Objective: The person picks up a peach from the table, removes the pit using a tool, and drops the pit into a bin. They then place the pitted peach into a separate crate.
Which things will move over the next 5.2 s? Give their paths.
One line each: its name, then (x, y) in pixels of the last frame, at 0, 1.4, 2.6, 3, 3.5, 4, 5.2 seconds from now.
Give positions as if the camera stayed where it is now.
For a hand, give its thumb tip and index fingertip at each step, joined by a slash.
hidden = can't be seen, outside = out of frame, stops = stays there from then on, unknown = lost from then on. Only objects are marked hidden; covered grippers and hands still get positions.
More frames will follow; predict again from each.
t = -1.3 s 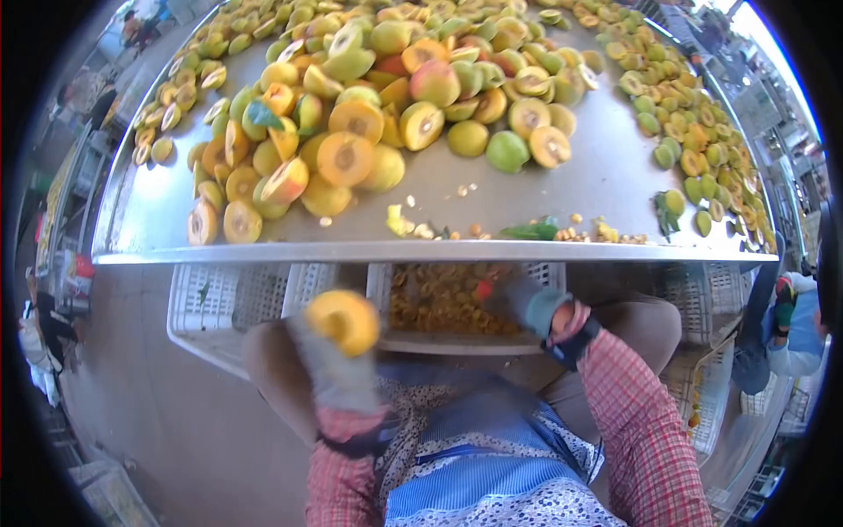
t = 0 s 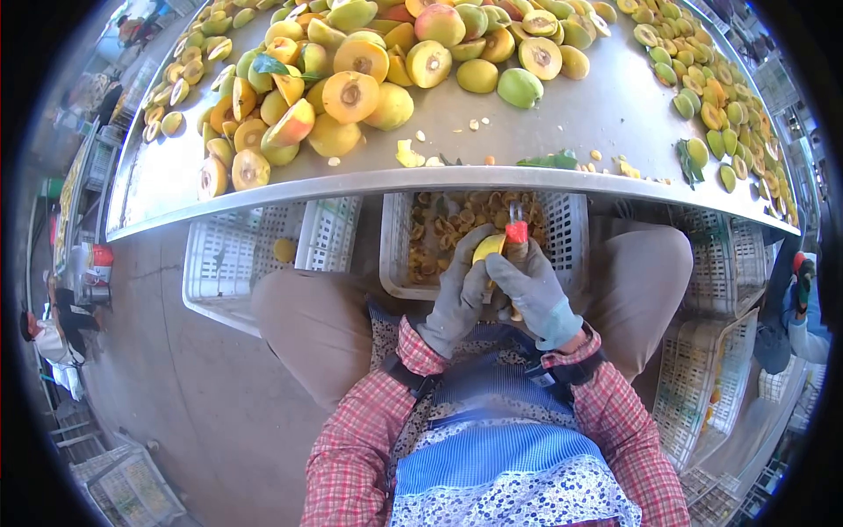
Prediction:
red-collared pitting tool: (516, 232) (487, 259) (474, 274) (481, 269) (481, 263) (478, 268) (580, 152)
yellow peach half: (489, 249) (471, 245) (462, 251) (469, 243) (472, 243) (471, 244) (205, 250)
left hand: (487, 264)/(488, 229) (473, 235)/(474, 222) (450, 239)/(440, 221) (459, 225)/(469, 219) (466, 217)/(468, 206) (450, 213)/(480, 225) (194, 229)/(173, 219)
right hand: (497, 258)/(496, 250) (486, 279)/(498, 270) (474, 290)/(479, 284) (479, 290)/(482, 280) (483, 288)/(482, 298) (481, 288)/(492, 305) (568, 184)/(583, 161)

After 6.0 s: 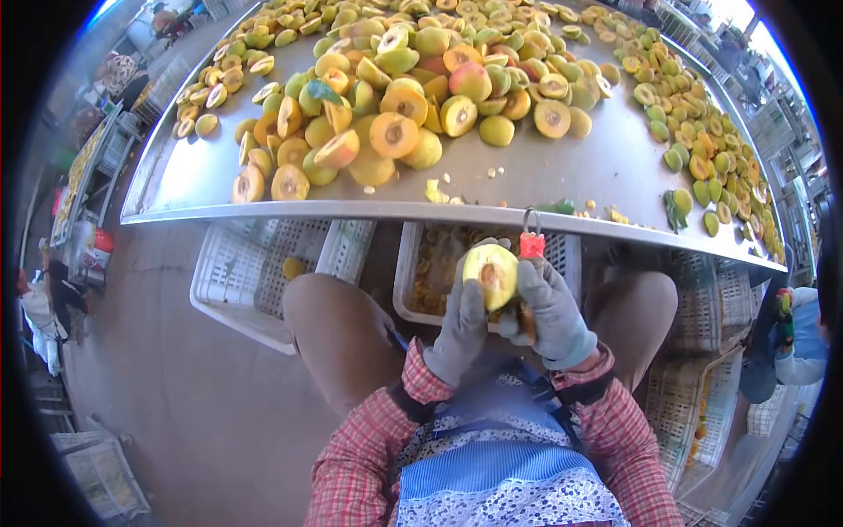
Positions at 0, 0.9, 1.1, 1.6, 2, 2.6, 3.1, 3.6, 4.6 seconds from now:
red-collared pitting tool: (531, 246) (492, 293) (487, 298) (491, 296) (499, 288) (479, 281) (480, 292) (477, 278) (476, 274)
green peach half: (490, 275) (475, 275) (472, 277) (476, 275) (479, 274) (469, 259) (474, 268) (466, 260) (471, 254)
left hand: (484, 283)/(493, 249) (448, 257)/(472, 246) (444, 262)/(470, 251) (457, 256)/(475, 250) (488, 260)/(492, 252) (465, 248)/(453, 232) (462, 232)/(471, 230) (449, 232)/(449, 230) (467, 238)/(466, 229)
right hand: (528, 270)/(509, 269) (486, 311)/(498, 305) (484, 316)/(493, 305) (487, 318)/(485, 306) (499, 307)/(500, 289) (480, 300)/(480, 295) (484, 308)/(488, 291) (475, 291)/(475, 270) (478, 295)/(476, 296)

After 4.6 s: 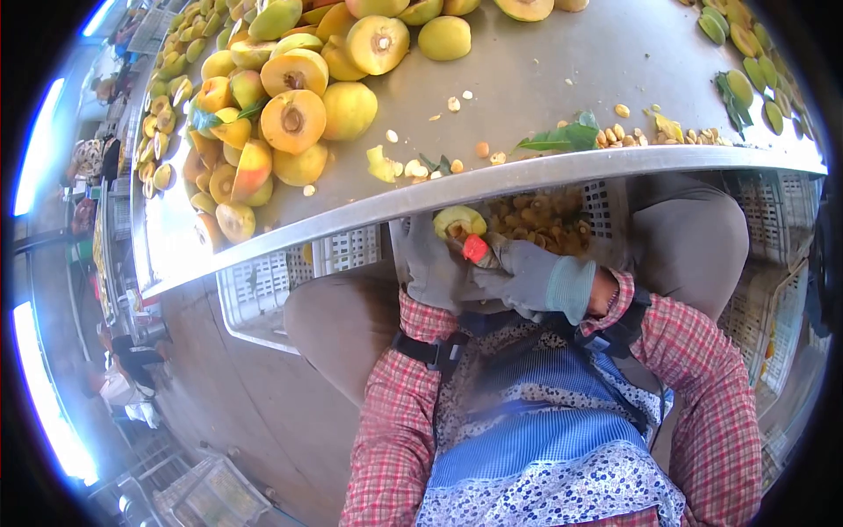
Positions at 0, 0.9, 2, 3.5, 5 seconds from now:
red-collared pitting tool: (476, 249) (467, 260) (531, 182) (512, 310) (476, 297)
green peach half: (460, 225) (472, 237) (390, 267) (269, 265) (269, 265)
orange peach half: (292, 120) (292, 120) (292, 120) (428, 273) (446, 281)
left hand: (450, 206)/(446, 190) (442, 204)/(460, 191) (344, 279)/(342, 259) (414, 270)/(416, 228) (396, 242)/(442, 249)
right hand: (481, 282)/(484, 274) (475, 287)/(492, 300) (538, 186)/(549, 170) (504, 347)/(516, 299) (475, 325)/(485, 300)

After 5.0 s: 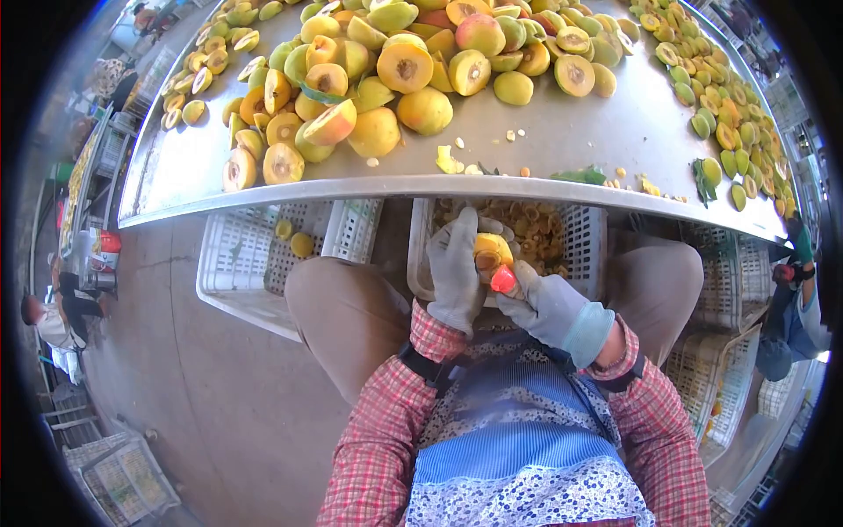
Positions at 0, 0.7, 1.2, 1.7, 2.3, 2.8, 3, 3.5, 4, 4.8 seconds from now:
red-collared pitting tool: (503, 279) (509, 264) (538, 254) (556, 258) (555, 264) (548, 270) (538, 270) (538, 228) (510, 269) (510, 274)
orange peach half: (491, 254) (508, 238) (499, 235) (384, 241) hidden hidden hidden hidden hidden hidden
red-blushed peach half: (331, 124) (331, 124) (331, 124) (331, 124) (387, 128) (507, 251) (490, 255) (497, 253) (482, 246) (487, 256)
left hand: (467, 210)/(495, 228) (494, 202)/(513, 217) (500, 214)/(496, 210) (363, 223)/(363, 211) (388, 132)/(369, 97) (488, 246)/(511, 220) (472, 242)/(508, 234) (495, 258)/(505, 236) (474, 231)/(487, 219) (471, 226)/(493, 222)
right hand: (501, 300)/(507, 285) (514, 277)/(509, 294) (538, 273)/(551, 263) (559, 281)/(572, 264) (553, 282)/(553, 270) (536, 289)/(540, 266) (522, 296)/(523, 281) (509, 249)/(517, 234) (505, 284)/(517, 273) (507, 293)/(505, 282)

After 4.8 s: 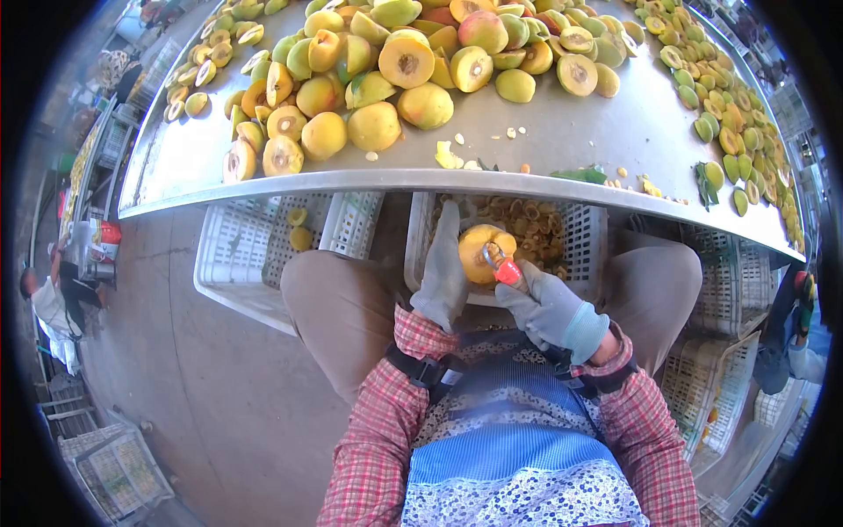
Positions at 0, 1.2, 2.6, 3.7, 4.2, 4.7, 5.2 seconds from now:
red-collared pitting tool: (507, 271) (504, 271) (524, 250) (406, 200) (484, 279) (480, 280) (475, 274)
red-blushed peach half: (485, 253) (489, 257) (463, 244) (301, 257) stops
golden peach half: (324, 136) (324, 136) (324, 136) (385, 203) (456, 255) (459, 262) (453, 248)
left hand: (468, 222)/(491, 218) (488, 215)/(490, 213) (458, 193)/(458, 191) (359, 219)/(420, 204) (405, 224)/(461, 224) (419, 229)/(470, 233) (417, 224)/(459, 219)
right hand: (503, 291)/(501, 279) (501, 289)/(501, 287) (533, 278)/(533, 286) (393, 211)/(404, 164) (480, 302)/(498, 292) (478, 305)/(492, 293) (470, 300)/(470, 294)

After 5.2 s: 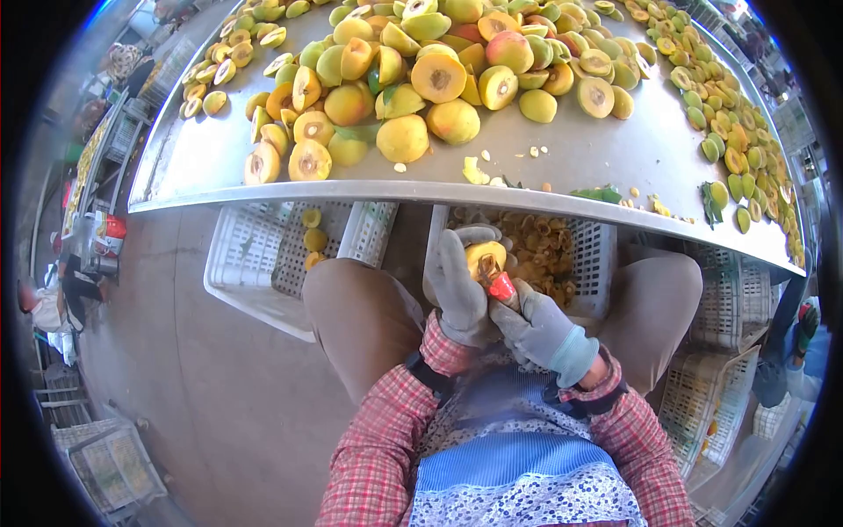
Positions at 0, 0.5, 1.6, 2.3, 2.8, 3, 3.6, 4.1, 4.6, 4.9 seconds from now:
red-collared pitting tool: (501, 286) (500, 276) (516, 258) (511, 270) (551, 287) (562, 236) (501, 63) (547, 291) (536, 281) (530, 284)
golden peach half: (483, 261) (484, 259) (485, 254) (486, 266) (476, 260) (333, 229) (274, 274) stops
large orange peach half: (439, 76) (439, 76) (439, 76) (439, 76) (439, 76) (439, 76) (456, 119) (510, 255) (518, 259) (512, 265)
left hand: (451, 236)/(489, 233) (465, 221)/(488, 227) (491, 237)/(487, 210) (499, 212)/(521, 215) (472, 222)/(486, 238) (341, 206)/(348, 199) (460, 245)/(428, 196) (497, 248)/(516, 223) (495, 244)/(520, 229) (490, 244)/(512, 238)
right hand: (495, 310)/(495, 305) (498, 299)/(494, 273) (515, 280)/(502, 283) (515, 290)/(513, 301) (558, 298)/(568, 288) (561, 263)/(571, 244) (469, 105)/(484, 117) (544, 309)/(548, 304) (533, 301)/(547, 296) (526, 307)/(535, 297)

